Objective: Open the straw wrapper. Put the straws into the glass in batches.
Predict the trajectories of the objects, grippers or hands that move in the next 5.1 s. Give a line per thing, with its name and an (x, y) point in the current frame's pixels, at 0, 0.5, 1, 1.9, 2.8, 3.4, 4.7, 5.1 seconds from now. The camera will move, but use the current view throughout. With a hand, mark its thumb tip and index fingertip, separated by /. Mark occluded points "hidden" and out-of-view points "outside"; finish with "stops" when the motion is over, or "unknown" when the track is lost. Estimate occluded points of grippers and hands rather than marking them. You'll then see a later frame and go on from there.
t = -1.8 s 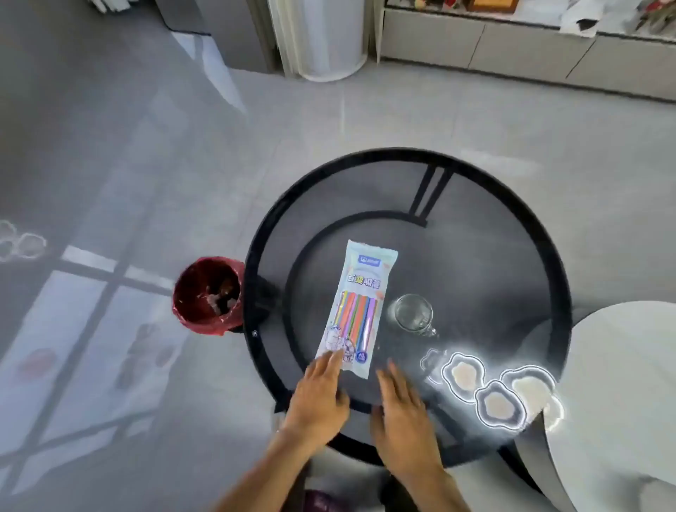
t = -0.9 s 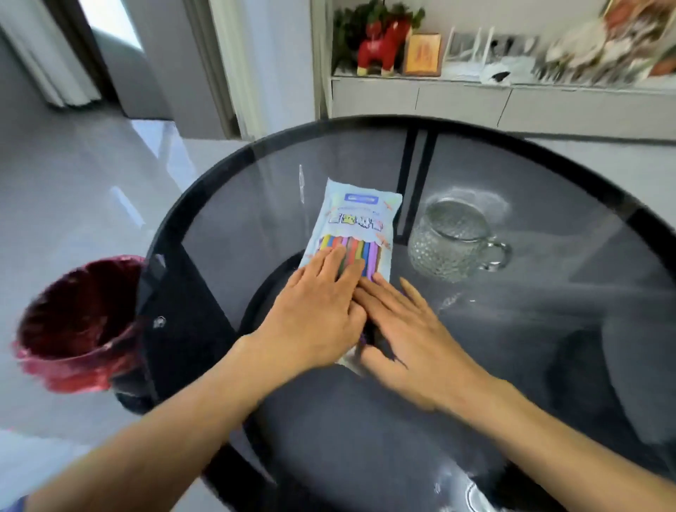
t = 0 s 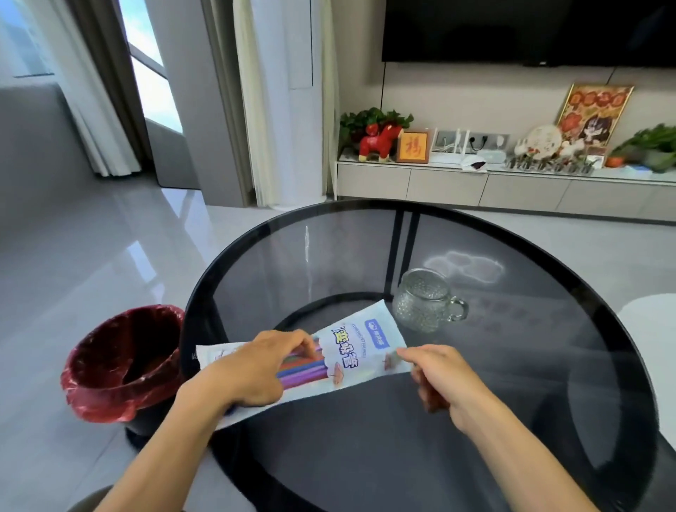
light blue straw packet: (306, 364) (339, 272) (351, 265) (357, 266) (336, 273) (350, 295) (321, 195) (299, 286)
left hand: (274, 387)/(314, 358) (376, 315)/(371, 285) (390, 333)/(371, 306) (380, 341)/(379, 325) (336, 324)/(354, 322) (323, 347)/(335, 350) (346, 300)/(333, 280) (350, 361)/(358, 327)
right hand: (398, 353)/(412, 367) (392, 305)/(393, 312) (391, 313)/(380, 328) (380, 330)/(391, 343) (381, 337)/(397, 349) (388, 339)/(384, 336) (405, 288)/(394, 279) (375, 339)/(369, 343)

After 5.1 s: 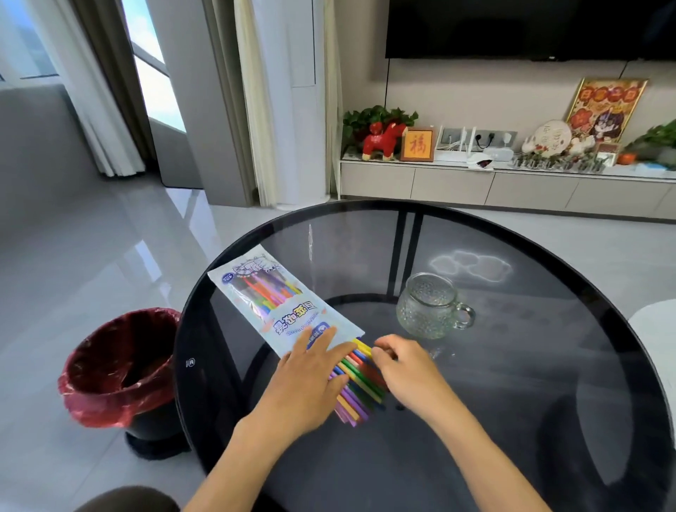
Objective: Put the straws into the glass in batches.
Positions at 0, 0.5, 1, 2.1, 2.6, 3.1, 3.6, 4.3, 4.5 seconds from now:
light blue straw packet: (283, 303) (294, 289) stops
bunch of yellow and lilac straws: hidden (361, 338) (391, 341) (378, 283) (414, 331) (408, 345) (561, 228) (484, 276) (484, 276)
left hand: (347, 371)/(356, 335) (353, 369)/(360, 332) (359, 356)/(363, 321) (390, 295)/(400, 312) (404, 375)/(416, 387) (420, 379)/(434, 402) (351, 323)/(373, 314) (353, 328)/(365, 313) (362, 362)/(365, 319)
right hand: (374, 348)/(367, 351) (388, 355)/(402, 372) (419, 374)/(438, 394) (467, 280)/(439, 326) (394, 332)/(381, 308) (398, 328)/(383, 322) (542, 221)/(541, 208) (460, 323)/(482, 313) (442, 367)/(443, 349)

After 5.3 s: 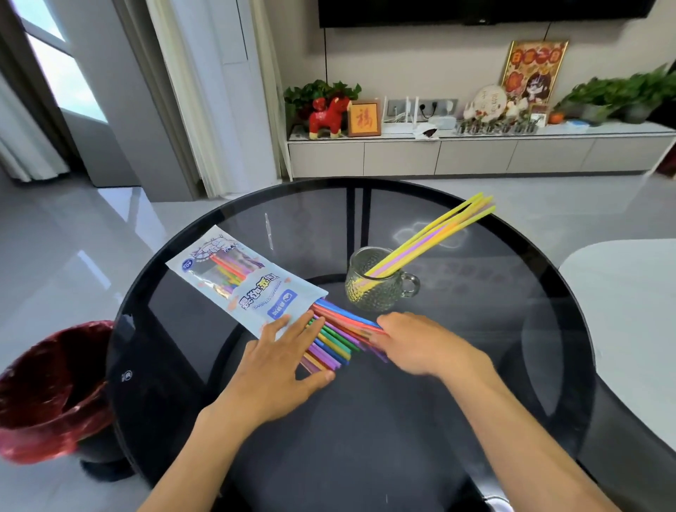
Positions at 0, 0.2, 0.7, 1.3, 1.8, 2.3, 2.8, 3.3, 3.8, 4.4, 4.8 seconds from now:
bunch of blue, red and yellow straws: (327, 310) (342, 315) (417, 276) (331, 350) (330, 306) (352, 310) (438, 218) (421, 241) (422, 245) (425, 237) (425, 237)
left hand: (336, 367)/(321, 309) (333, 363)/(318, 306) (330, 356)/(312, 304) (322, 330)/(333, 304) (348, 350)/(366, 358) (355, 394)/(371, 387) (292, 310)/(309, 304) (282, 308)/(296, 302) (300, 327)/(313, 319) (306, 321)/(313, 304) (309, 354)/(304, 316)
right hand: (372, 334)/(386, 345) (395, 336)/(409, 352) (463, 321)/(465, 344) (343, 348)/(328, 400) (377, 312)/(350, 279) (338, 315)/(321, 314) (427, 211)/(416, 209) (402, 243)/(395, 252) (385, 245)/(398, 249) (406, 268)/(420, 270) (390, 351)/(390, 351)

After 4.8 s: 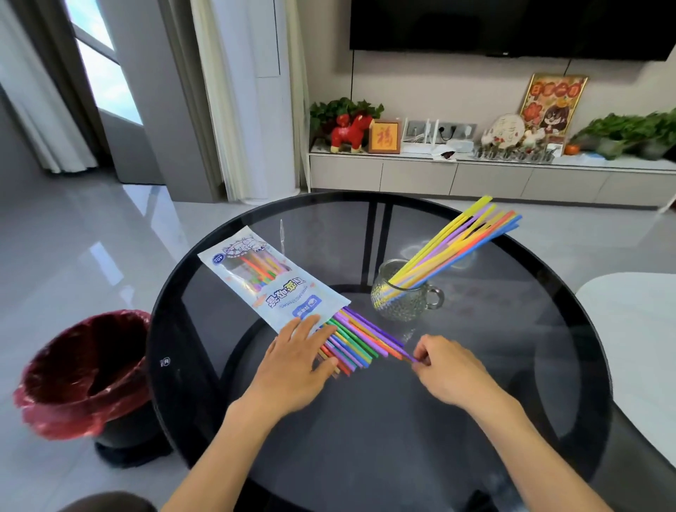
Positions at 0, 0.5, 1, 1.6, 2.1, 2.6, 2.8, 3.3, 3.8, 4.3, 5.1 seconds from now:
bunch of purple, orange and yellow straws: (364, 325) (359, 329) (366, 327) (366, 326) (459, 307) (375, 361) (349, 234) (316, 280) (374, 305) (388, 326) (497, 231)
left hand: (338, 355)/(334, 319) (344, 361)/(343, 325) (346, 362)/(343, 329) (350, 359)/(347, 325) (337, 344)/(331, 313) (349, 337)/(356, 315) (326, 274)/(340, 275) (344, 313)/(355, 323) (371, 366)/(387, 371) (389, 397)/(407, 403) (338, 323)/(346, 310)
right hand: (413, 359)/(414, 359) (366, 334)/(381, 331) (387, 344)/(398, 345) (405, 348)/(409, 346) (465, 322)/(461, 338) (364, 329)/(347, 378) (436, 269)/(398, 308) (384, 333)/(368, 286) (383, 327)/(370, 288) (378, 326)/(369, 321) (469, 229)/(463, 238)

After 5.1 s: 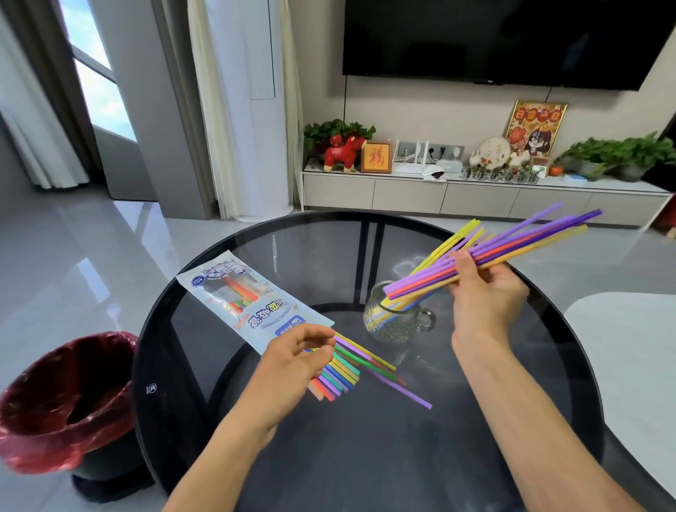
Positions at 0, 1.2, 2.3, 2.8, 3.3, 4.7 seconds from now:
bunch of purple, orange and yellow straws: (486, 257) (450, 279) stops
bunch of green, lilac, pink and yellow straws: hidden (346, 352) (440, 312) (380, 364) (352, 330) (485, 264)
left hand: (330, 347)/(338, 335) (341, 385)/(346, 347) (342, 365)/(336, 336) (340, 365)/(356, 340) (363, 378)/(377, 386) (325, 338)/(334, 327)
right hand: (459, 254)/(453, 262) (351, 361)/(361, 362) (465, 345)/(464, 360) (389, 331)/(356, 400) (382, 337)/(368, 312) (479, 247)/(468, 245)

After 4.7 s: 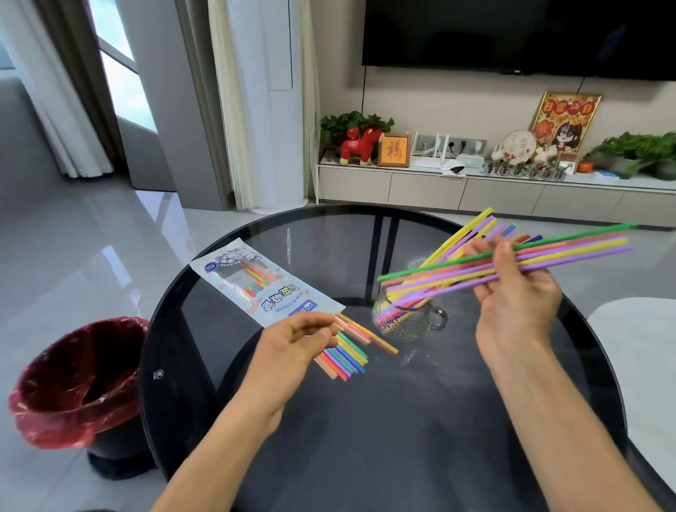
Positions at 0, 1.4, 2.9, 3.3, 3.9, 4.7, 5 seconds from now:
bunch of green, lilac, pink and yellow straws: (502, 262) (453, 263) stops
bunch of teal, pink and orange straws: hidden hidden (438, 339) (372, 350) (320, 299) (367, 356) (382, 332)
left hand: (330, 333)/(339, 322) (337, 386)/(333, 343) (333, 362)/(321, 330) (326, 357)/(334, 303) (341, 320)/(363, 323) (352, 448)/(391, 448) (358, 422)/(395, 394)
right hand: (496, 244)/(484, 241) (363, 337)/(374, 335) (454, 356)/(464, 380) (369, 355)/(371, 379) (409, 294)/(384, 333) (359, 355)/(342, 347) (380, 327)/(368, 323)

